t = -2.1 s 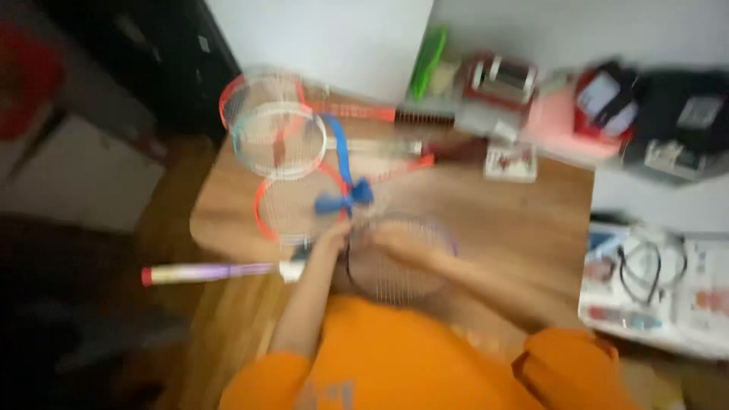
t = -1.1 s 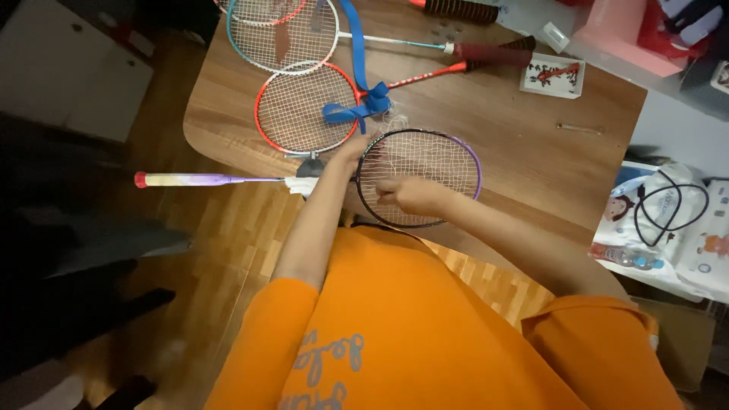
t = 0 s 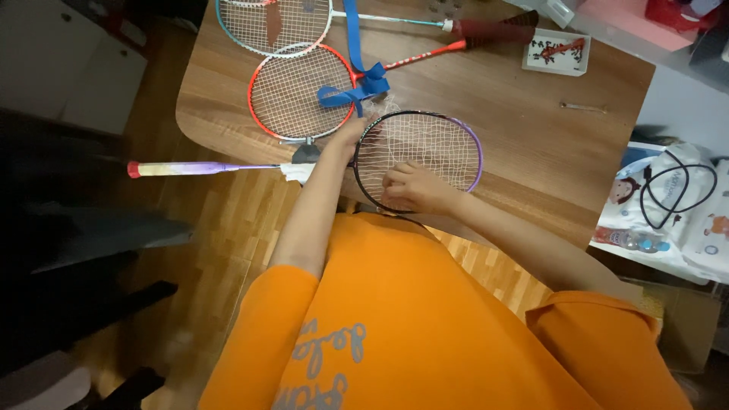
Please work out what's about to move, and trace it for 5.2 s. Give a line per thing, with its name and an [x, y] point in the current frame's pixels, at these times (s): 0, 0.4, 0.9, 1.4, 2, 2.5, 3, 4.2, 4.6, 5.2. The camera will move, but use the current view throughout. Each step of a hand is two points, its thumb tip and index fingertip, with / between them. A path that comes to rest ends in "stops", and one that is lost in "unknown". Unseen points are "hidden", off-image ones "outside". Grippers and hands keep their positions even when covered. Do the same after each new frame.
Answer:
thin white racket string: [388, 165] [388, 166] [388, 168] [388, 173] [384, 198] [384, 203] [382, 205] [382, 211] stops
left hand: [373, 119]/[365, 112] [372, 118]/[369, 112] [373, 118]/[366, 113] [343, 145]/[345, 153] [373, 221]/[376, 211] [372, 229]/[375, 214] [372, 232]/[375, 214] [371, 232]/[368, 210] [376, 223]/[377, 214] [379, 210]/[379, 212]
right hand: [385, 203]/[390, 196] [384, 203]/[389, 199] [381, 209]/[385, 204] [383, 208]/[389, 205] [378, 229]/[384, 215] [386, 212]/[384, 214] [381, 210]/[384, 212] [380, 221]/[384, 218] [378, 220]/[384, 217] [376, 233]/[382, 223]

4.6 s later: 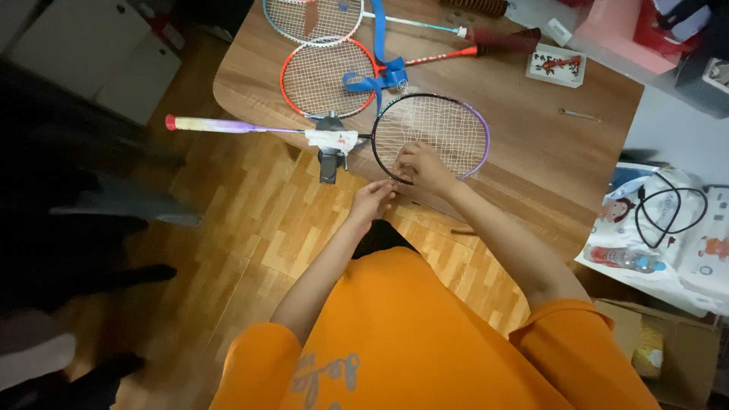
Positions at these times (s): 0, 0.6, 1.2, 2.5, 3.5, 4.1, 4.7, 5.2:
thin white racket string: [394, 178] [394, 178] [383, 208] [377, 214] [389, 218] [391, 205] [374, 212] [395, 228]
left hand: [390, 186]/[391, 182] [393, 179]/[392, 184] [370, 215]/[375, 220] [339, 291]/[343, 298] [392, 186]/[397, 202] [367, 229]/[369, 236] [339, 242]/[334, 247] [405, 182]/[404, 185]
right hand: [395, 174]/[400, 171] [391, 184]/[398, 174] [387, 219]/[384, 218] [379, 225]/[375, 229] [418, 319]/[413, 321] [408, 204]/[409, 200] [400, 199]/[400, 198] [381, 264]/[383, 268]

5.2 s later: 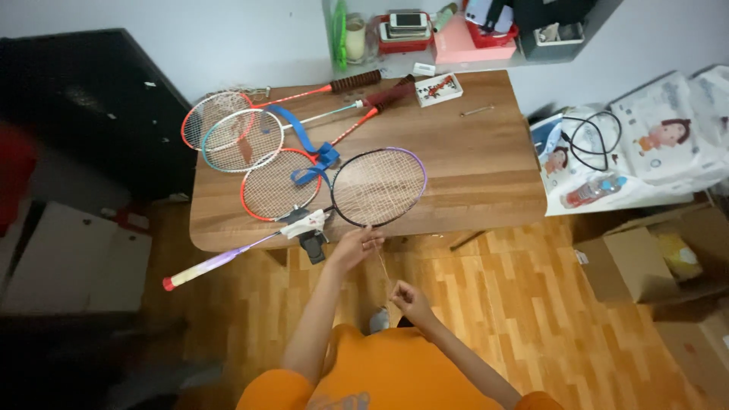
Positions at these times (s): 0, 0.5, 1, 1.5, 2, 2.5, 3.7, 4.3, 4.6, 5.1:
thin white racket string: [383, 264] [374, 253] [370, 248] [367, 249] [367, 248] [362, 243] stops
left hand: [369, 225]/[370, 229] [382, 261]/[379, 269] [368, 275]/[369, 279] [371, 274]/[370, 277] [369, 271]/[373, 277] [363, 265]/[363, 272] stops
right hand: [390, 300]/[393, 301] [393, 307]/[394, 306] [374, 235]/[374, 236] [366, 243]/[366, 240] [368, 248]/[369, 249] [354, 250]/[354, 249] stops

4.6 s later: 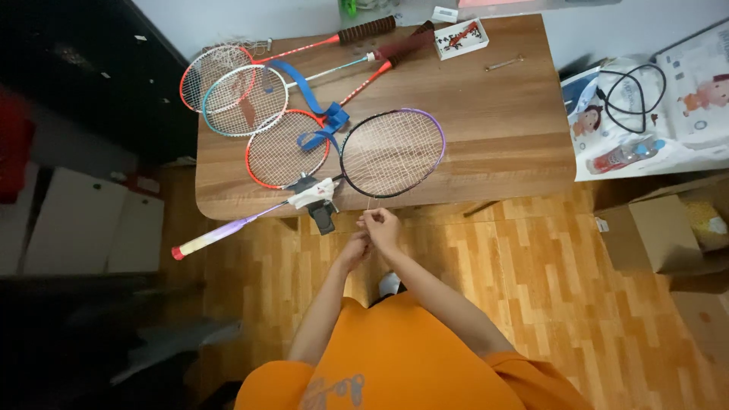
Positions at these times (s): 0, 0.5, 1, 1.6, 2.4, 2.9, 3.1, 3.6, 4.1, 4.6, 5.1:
thin white racket string: [369, 208] [369, 208] [369, 209] [370, 205] [368, 207] [369, 207] [368, 208] [368, 205] [367, 207] [372, 199] [355, 180]
left hand: [371, 237]/[373, 242] [371, 236]/[373, 241] [370, 236]/[373, 241] [370, 237]/[373, 241] [369, 234]/[374, 234] [367, 236]/[370, 235] [368, 235]/[373, 235] [369, 234]/[375, 233] [367, 238]/[372, 238] [358, 240]/[362, 235] [354, 176]/[352, 179]
right hand: [362, 215]/[361, 214] [364, 213]/[363, 212] [364, 212]/[364, 212] [372, 202]/[369, 202] [368, 203]/[365, 203] [367, 202]/[364, 203] [366, 203]/[362, 203] [367, 201]/[366, 200] [370, 197]/[366, 198] [372, 193]/[368, 196] [354, 184]/[354, 186]

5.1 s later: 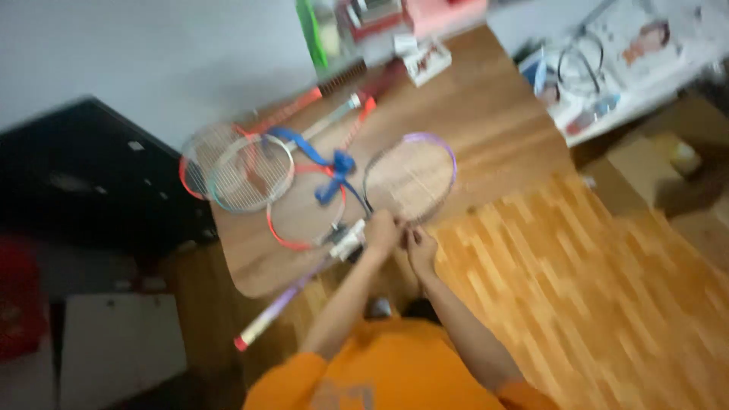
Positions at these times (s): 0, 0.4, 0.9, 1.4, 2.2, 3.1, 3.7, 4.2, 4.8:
thin white racket string: [406, 228] [405, 236] [412, 228] [396, 215] [364, 190] [362, 190] stops
left hand: [405, 225]/[401, 227] [405, 228]/[398, 226] [403, 222]/[399, 224] [395, 215]/[393, 215] [367, 197]/[363, 182] [364, 200]/[363, 185] [364, 200]/[363, 186] [365, 202]/[363, 190] [367, 203]/[361, 196]
right hand: [407, 232]/[406, 233] [405, 238]/[402, 242] [428, 242]/[429, 243] [399, 220]/[401, 212] [368, 187]/[373, 189] stops

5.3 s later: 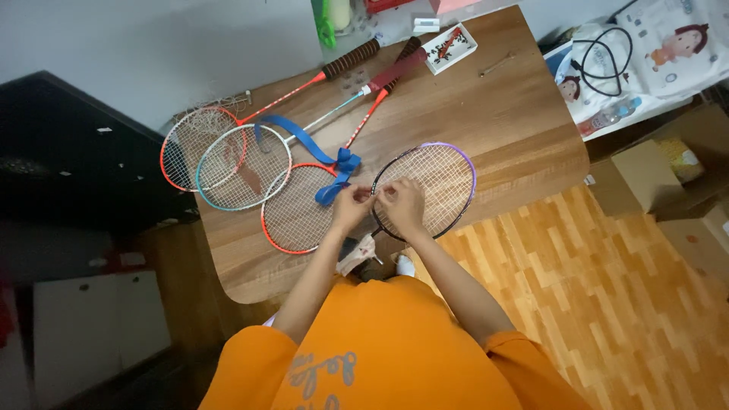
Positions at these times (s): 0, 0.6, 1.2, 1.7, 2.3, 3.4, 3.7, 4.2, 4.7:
thin white racket string: [374, 192] [374, 193] [374, 194] [373, 194] [372, 194] [367, 190] [368, 189] [360, 189] [271, 199]
left hand: [377, 199]/[371, 191] [375, 199]/[371, 191] [376, 200]/[372, 191] [376, 200]/[371, 191] [373, 196]/[366, 188] [364, 193]/[365, 187] [366, 191]/[365, 186] [343, 187]/[347, 186] [165, 205]/[165, 214]
right hand: [380, 192]/[383, 193] [381, 192]/[384, 193] [380, 191]/[383, 191] [380, 192]/[383, 193] [378, 191]/[382, 192] [379, 191]/[383, 192] [378, 190]/[382, 192] [381, 193]/[382, 192] [356, 196]/[362, 198]

